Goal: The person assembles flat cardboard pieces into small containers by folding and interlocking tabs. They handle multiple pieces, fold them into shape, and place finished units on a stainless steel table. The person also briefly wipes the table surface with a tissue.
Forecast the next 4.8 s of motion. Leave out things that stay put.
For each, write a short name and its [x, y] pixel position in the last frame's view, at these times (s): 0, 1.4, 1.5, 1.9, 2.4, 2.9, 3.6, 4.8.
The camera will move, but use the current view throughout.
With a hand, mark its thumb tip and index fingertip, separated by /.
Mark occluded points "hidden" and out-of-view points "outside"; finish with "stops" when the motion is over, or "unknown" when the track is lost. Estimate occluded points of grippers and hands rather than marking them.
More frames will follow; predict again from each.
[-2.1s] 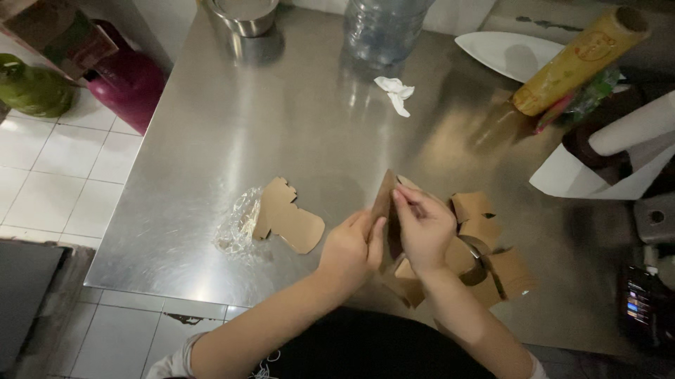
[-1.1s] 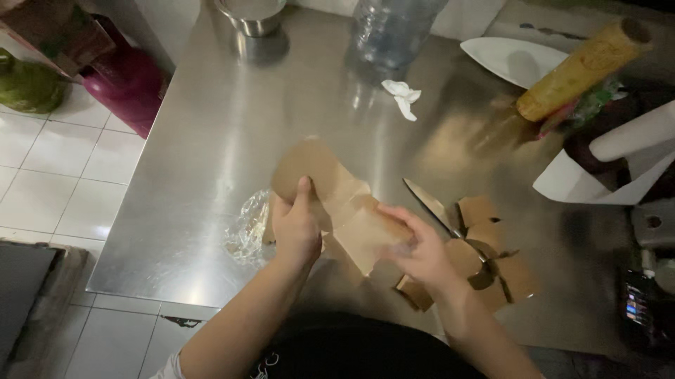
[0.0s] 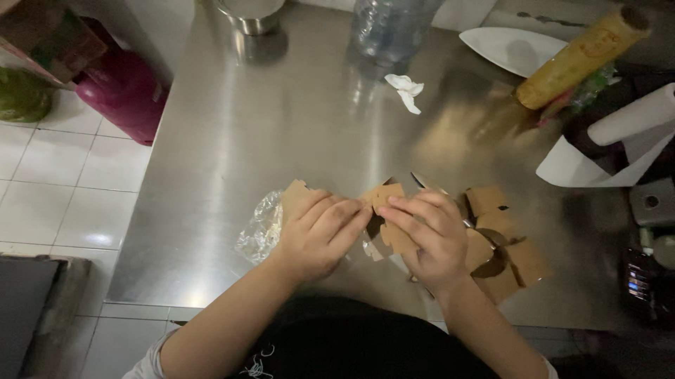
brown cardboard box blank: [382, 216] [399, 210] [392, 204] [361, 189] [352, 189] [386, 201] [419, 223] [352, 189]
left hand: [353, 231]/[366, 208] [379, 227]/[383, 211] [372, 221]/[375, 209] [341, 206]/[333, 210] [338, 204]/[332, 211] [372, 226]/[372, 224] [409, 244]/[410, 247] [345, 216]/[335, 231]
right hand: [391, 224]/[380, 209] [411, 211]/[397, 197] [401, 208]/[391, 191] [377, 189]/[364, 176] [373, 190]/[355, 179] [393, 214]/[386, 194] [424, 230]/[419, 215] [373, 196]/[369, 183]

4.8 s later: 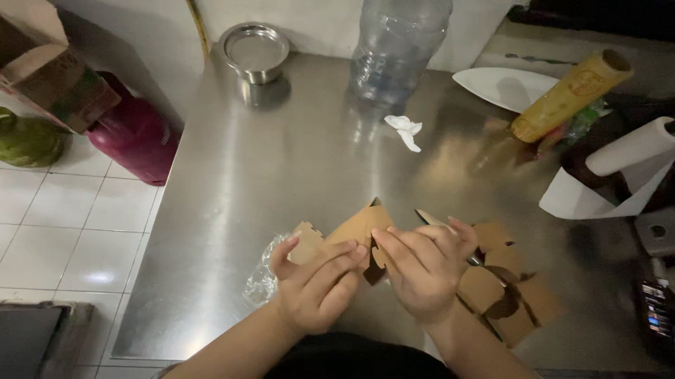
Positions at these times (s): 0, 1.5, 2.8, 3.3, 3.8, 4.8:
brown cardboard box blank: [362, 237] [418, 276] [366, 262] [360, 280] [376, 301] [390, 268]
left hand: [356, 265]/[347, 281] [415, 295]/[413, 292] [364, 294]/[365, 290] [332, 253]/[347, 246] [384, 274]/[378, 262] [408, 311]/[338, 224]
right hand: [383, 242]/[378, 230] [432, 283]/[430, 275] [377, 299]/[381, 284] [366, 278]/[374, 244] [388, 273]/[396, 257] [433, 293]/[420, 241]

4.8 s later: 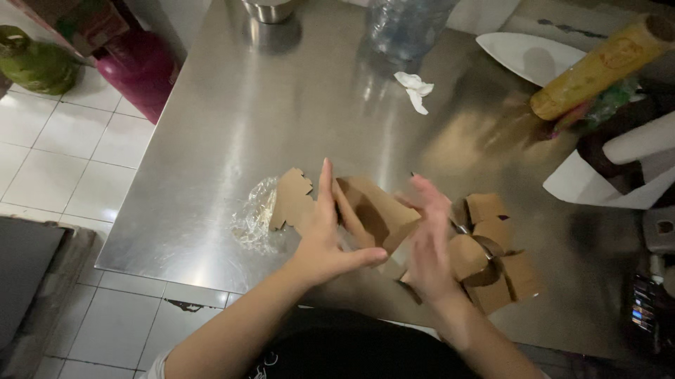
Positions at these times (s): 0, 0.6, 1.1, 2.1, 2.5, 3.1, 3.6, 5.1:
brown cardboard box blank: [371, 214] [347, 231] [325, 218] [345, 232] [356, 237] [345, 231] [319, 222] [353, 230]
left hand: [382, 258]/[324, 163] [352, 208]/[327, 189] [332, 189]/[294, 191] [376, 183]/[327, 193] [382, 181]/[346, 200] [349, 231]/[355, 217] [319, 219]/[325, 206] [357, 231]/[352, 209]
right hand: [409, 239]/[407, 189] [358, 245]/[375, 213] [346, 230]/[362, 192] [373, 247]/[392, 225] [369, 245]/[389, 205] [369, 230]/[378, 215] [345, 220]/[355, 204] [368, 234]/[385, 203]

